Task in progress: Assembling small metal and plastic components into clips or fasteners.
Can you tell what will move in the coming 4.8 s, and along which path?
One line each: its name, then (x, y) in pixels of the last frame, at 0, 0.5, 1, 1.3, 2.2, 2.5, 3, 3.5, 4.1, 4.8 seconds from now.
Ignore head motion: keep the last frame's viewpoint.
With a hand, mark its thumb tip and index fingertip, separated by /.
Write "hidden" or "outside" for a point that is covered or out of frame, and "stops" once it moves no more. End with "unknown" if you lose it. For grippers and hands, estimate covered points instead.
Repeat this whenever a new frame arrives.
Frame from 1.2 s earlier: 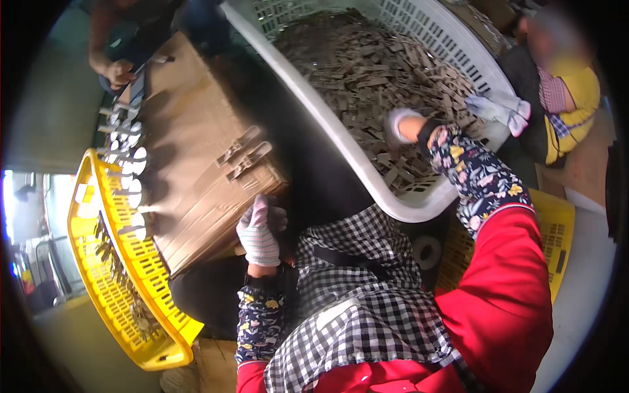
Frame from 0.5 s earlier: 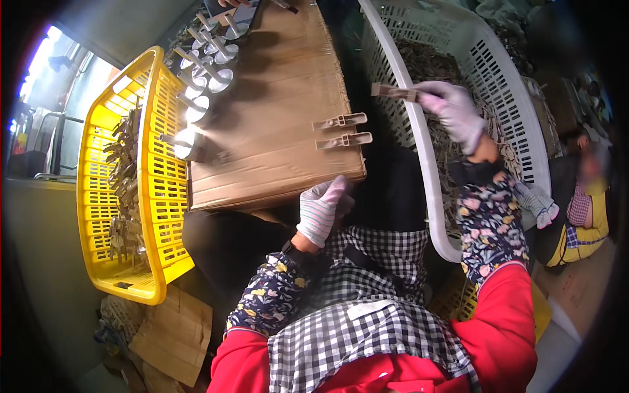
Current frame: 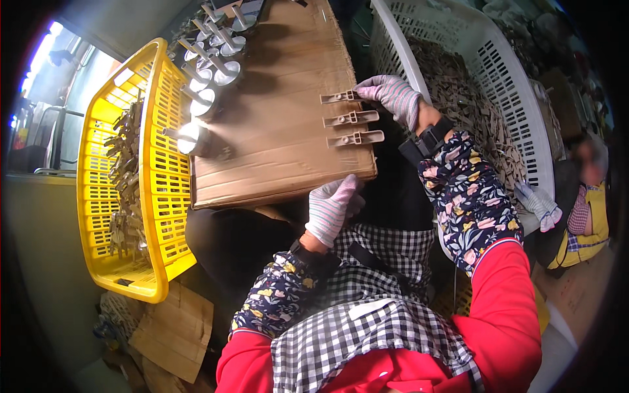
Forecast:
left hand: (352, 178)/(360, 188) (353, 177)/(361, 187) (352, 177)/(360, 186) (352, 178)/(360, 187) (351, 179)/(358, 186) (344, 176)/(349, 185) (340, 174)/(343, 183) (349, 176)/(355, 187) (354, 179)/(360, 190) (352, 180)/(360, 191)
right hand: (357, 90)/(357, 90) (355, 94)/(356, 93) (355, 87)/(355, 86) (356, 88)/(356, 88) (352, 96)/(360, 92) (457, 88)/(456, 90) (434, 180)/(441, 174) (474, 144)/(472, 137) (353, 75)/(352, 74) (353, 78)/(354, 77)

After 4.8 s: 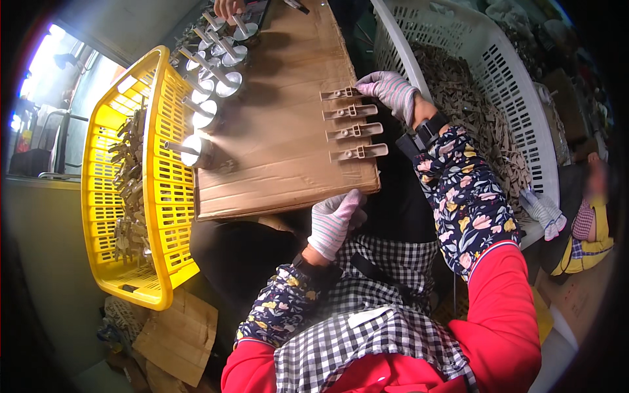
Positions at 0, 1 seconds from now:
right hand: (357, 87)/(357, 86) (398, 68)/(401, 58)

